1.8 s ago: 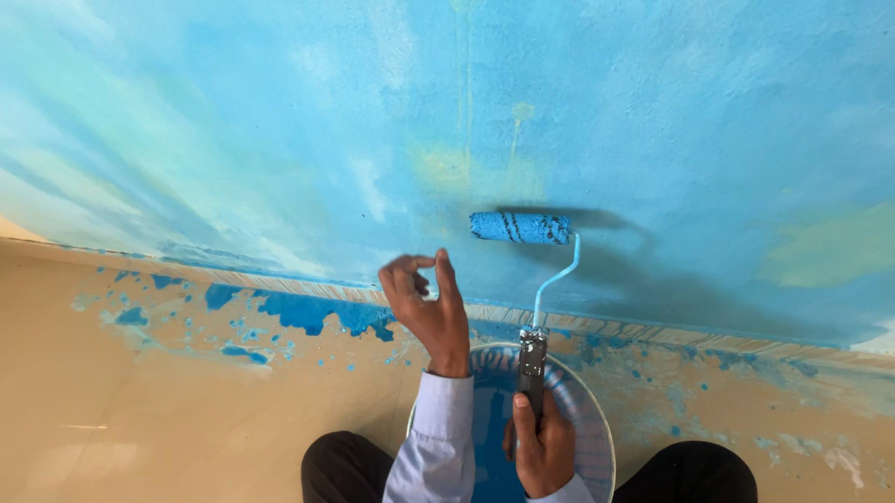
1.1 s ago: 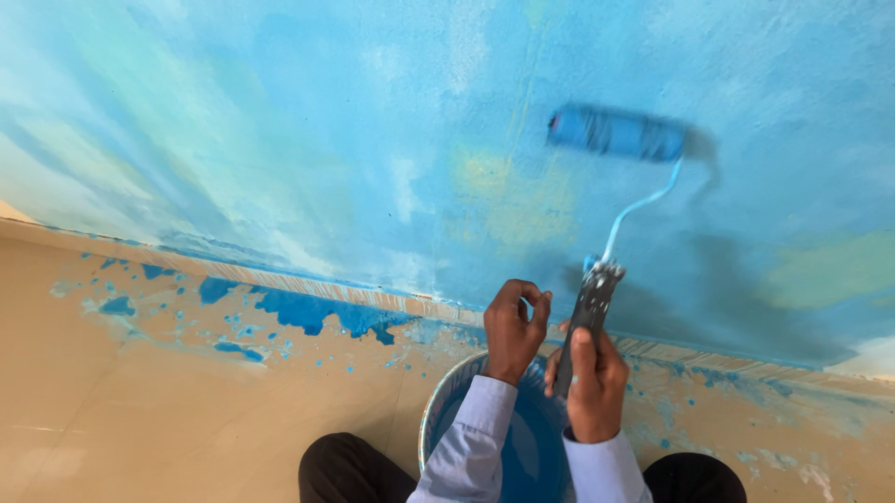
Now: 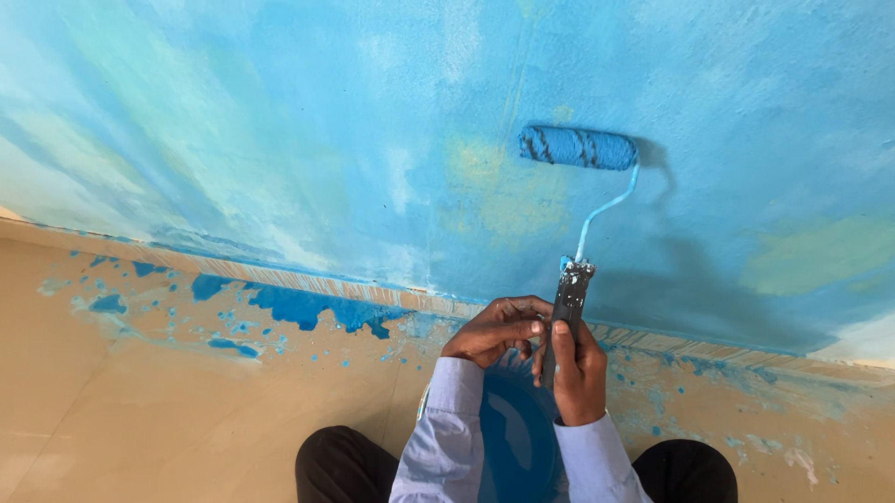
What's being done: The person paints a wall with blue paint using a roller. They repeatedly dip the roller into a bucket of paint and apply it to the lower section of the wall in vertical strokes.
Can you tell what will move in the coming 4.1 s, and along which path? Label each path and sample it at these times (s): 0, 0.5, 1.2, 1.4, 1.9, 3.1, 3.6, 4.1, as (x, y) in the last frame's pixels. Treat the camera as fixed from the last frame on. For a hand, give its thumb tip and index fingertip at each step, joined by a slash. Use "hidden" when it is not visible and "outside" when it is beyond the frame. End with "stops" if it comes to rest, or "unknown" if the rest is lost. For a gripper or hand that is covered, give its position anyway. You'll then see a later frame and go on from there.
small blue paint roller with black handle: (585, 235) (552, 292) (553, 286) (548, 297) (556, 282) (545, 256) (528, 308) (530, 307)
left hand: (539, 328)/(558, 319) (555, 362)/(549, 369) (559, 347)/(560, 348) (558, 351)/(550, 359) (525, 290)/(545, 316) (438, 270)/(460, 283) stops
right hand: (560, 327)/(541, 328) (542, 369)/(525, 378) (547, 369)/(528, 364) (545, 378)/(528, 375) (545, 371)/(529, 366) (527, 350)/(515, 348) (525, 388)/(510, 396) (530, 387)/(511, 398)

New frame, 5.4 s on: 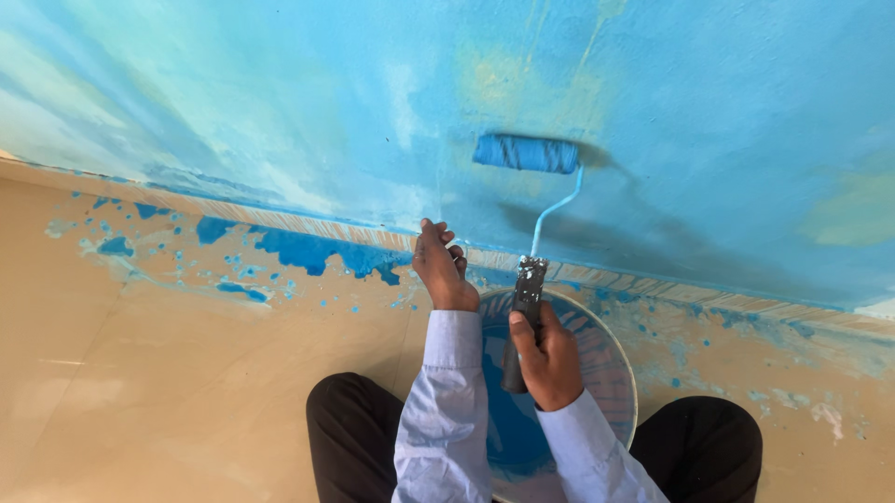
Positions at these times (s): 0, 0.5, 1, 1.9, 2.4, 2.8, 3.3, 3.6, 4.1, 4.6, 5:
small blue paint roller with black handle: (537, 235) (532, 244) (503, 251) (519, 229) (517, 229) (601, 253) (585, 246) (557, 231) (559, 236) (553, 218) (551, 228)
left hand: (424, 222)/(445, 226) (417, 230)/(435, 229) (429, 277)/(425, 269) (488, 329)/(477, 300) (478, 327)/(468, 299) (466, 326)/(454, 304) (533, 256)/(507, 256) (533, 263)/(498, 296) (530, 256)/(498, 286) (528, 257)/(501, 289) (521, 259)/(493, 289)
right hand: (514, 319)/(514, 319) (514, 324)/(524, 324) (511, 331)/(520, 323) (555, 293)/(575, 274) (552, 292)/(572, 278) (618, 328)/(644, 315) (603, 319)/(624, 308) (576, 307)/(594, 299) (552, 309)/(552, 314) (540, 293)/(529, 298) (539, 305)/(529, 308)

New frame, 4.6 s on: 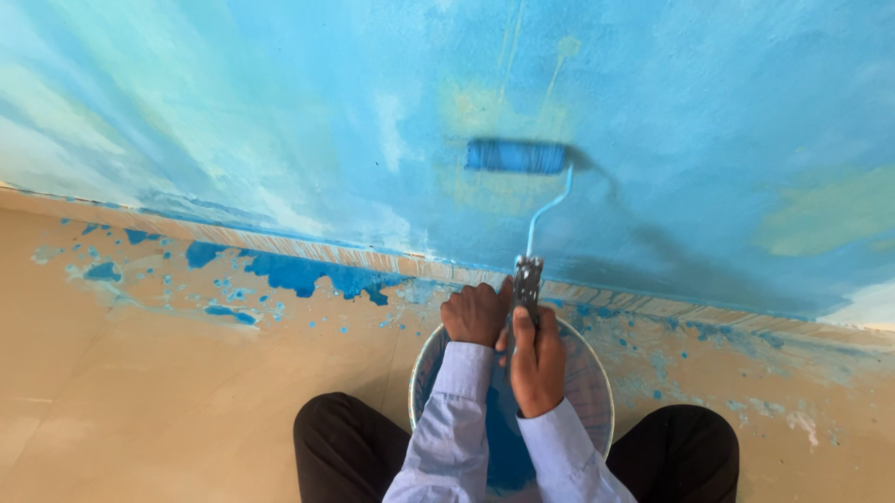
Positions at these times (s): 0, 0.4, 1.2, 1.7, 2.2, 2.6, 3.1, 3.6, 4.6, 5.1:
small blue paint roller with black handle: (531, 236) (530, 246) (614, 422) (536, 450) (540, 474) (531, 481) (575, 464) (569, 434) (576, 404) (591, 403)
white bucket of blue paint: (512, 408) (504, 412) (508, 406) (523, 439) (532, 470) (527, 468) (513, 433) (496, 412) (522, 401) (529, 403)
left hand: (510, 276)/(486, 308) (504, 278)/(478, 308) (497, 282)/(481, 305) (525, 304)/(506, 339) (550, 333)/(525, 374) (538, 332)/(512, 373) (515, 298)/(490, 327) (500, 285)/(477, 307) (519, 272)/(502, 296) (527, 273)/(511, 304)
right hand: (521, 307)/(512, 313) (521, 318)/(511, 323) outside/(677, 489) (565, 493)/(575, 461) outside/(576, 502) outside/(567, 497) outside outside/(625, 477) (614, 470)/(627, 436) (611, 456)/(612, 423)

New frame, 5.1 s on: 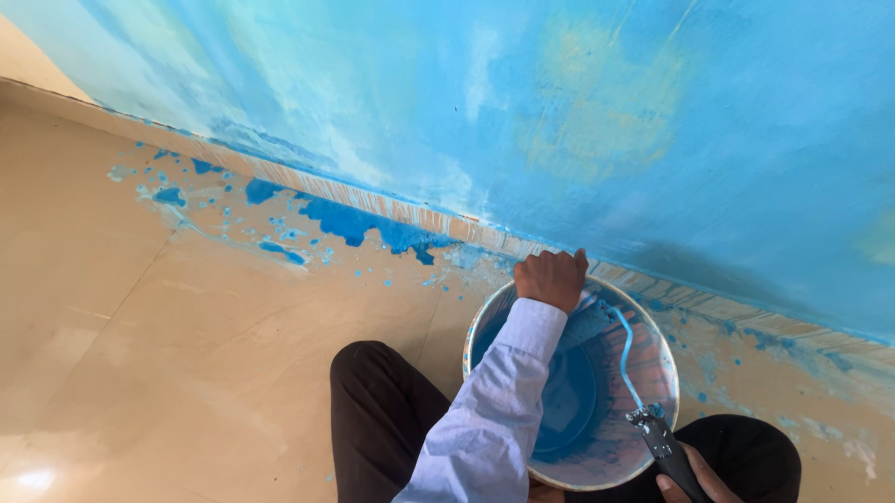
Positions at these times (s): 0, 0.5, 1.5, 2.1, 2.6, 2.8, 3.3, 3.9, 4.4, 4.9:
small blue paint roller with black handle: (633, 393) (631, 403) (675, 386) (686, 375) (751, 438) (723, 401) (741, 397) (720, 373) (717, 363) (732, 386)
left hand: (585, 252)/(562, 282) (567, 256)/(550, 278) (560, 255)/(539, 285) (559, 255)/(538, 283) (560, 256)/(538, 287) (559, 255)/(537, 286) (557, 256)/(535, 288) (559, 255)/(537, 285) stops
right hand: (648, 448)/(654, 416) (653, 492)/(674, 458) (715, 476)/(739, 444) (724, 465)/(750, 435) outside (761, 501)/(790, 470) (775, 486)/(810, 467) (747, 459)/(789, 434) (737, 454)/(776, 434) (760, 469)/(800, 445)

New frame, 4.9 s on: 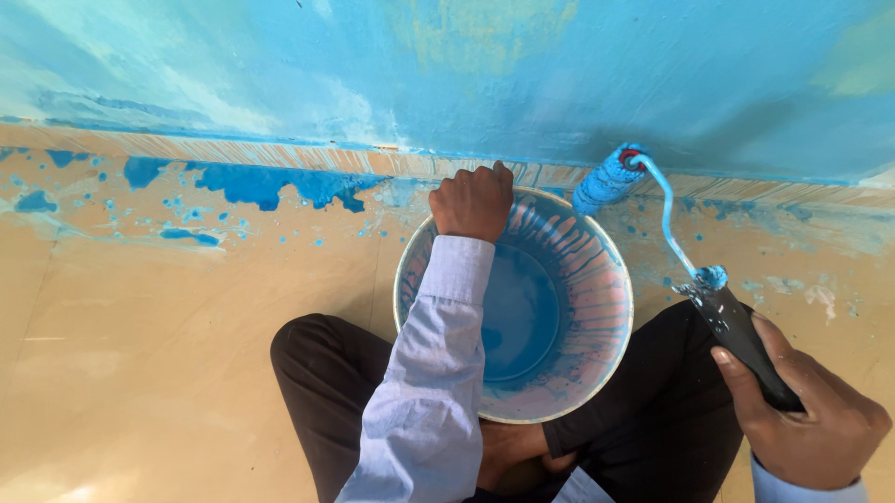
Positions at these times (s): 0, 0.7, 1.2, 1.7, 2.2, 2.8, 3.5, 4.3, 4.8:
small blue paint roller with black handle: (689, 267) (707, 261) (657, 238) (582, 125) (536, 57) (514, 133) (512, 58) (460, 79) (422, 78)
left hand: (499, 165)/(484, 203) (498, 165)/(484, 205) (498, 165)/(485, 203) (469, 123)/(488, 149) (479, 115)/(508, 126) (471, 119)/(489, 170) (469, 111)/(484, 145) (440, 162)/(462, 145) (382, 162)/(419, 150)
right hand: (723, 345)/(761, 312) (745, 348)/(767, 309) (692, 311)/(727, 284) (579, 221)/(581, 202) (519, 176)/(521, 148) (516, 214)/(509, 208) (492, 163)/(499, 139) (455, 174)/(465, 159) (405, 172)/(423, 154)

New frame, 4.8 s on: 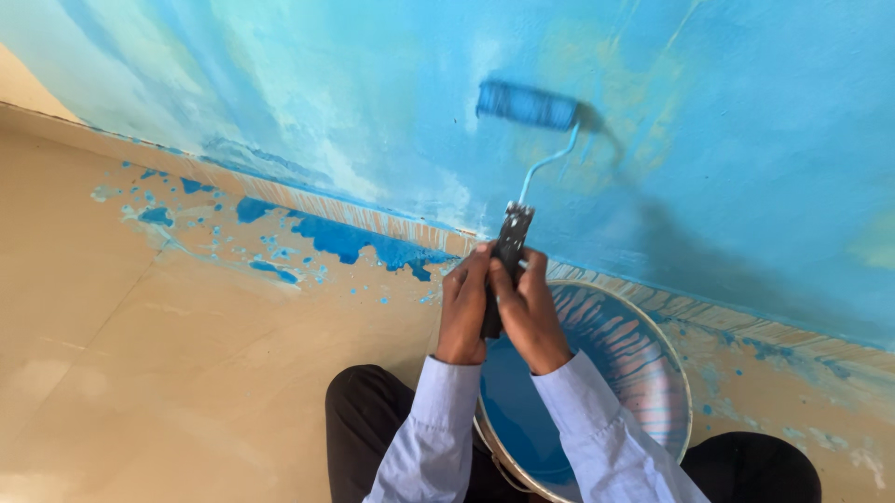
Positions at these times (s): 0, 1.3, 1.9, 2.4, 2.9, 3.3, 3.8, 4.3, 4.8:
small blue paint roller with black handle: (524, 191) (490, 176) (536, 196) (584, 242) (580, 248) (649, 165) (614, 263) (649, 213) (609, 256)
left hand: (479, 248)/(508, 244) (443, 232)/(475, 232) (513, 250)/(524, 281) (576, 289)/(580, 301) (584, 306)/(588, 303) (642, 272)/(619, 220) (627, 322)/(623, 319) (594, 275)/(601, 269) (563, 304)/(533, 283)
right hand: (494, 260)/(507, 249) (461, 253)/(477, 240) (519, 268)/(525, 262) (576, 299)/(569, 294) (574, 291)/(558, 310) (632, 255)/(623, 239) (611, 312)/(600, 311) (634, 296)/(629, 278) (596, 317)/(593, 309)

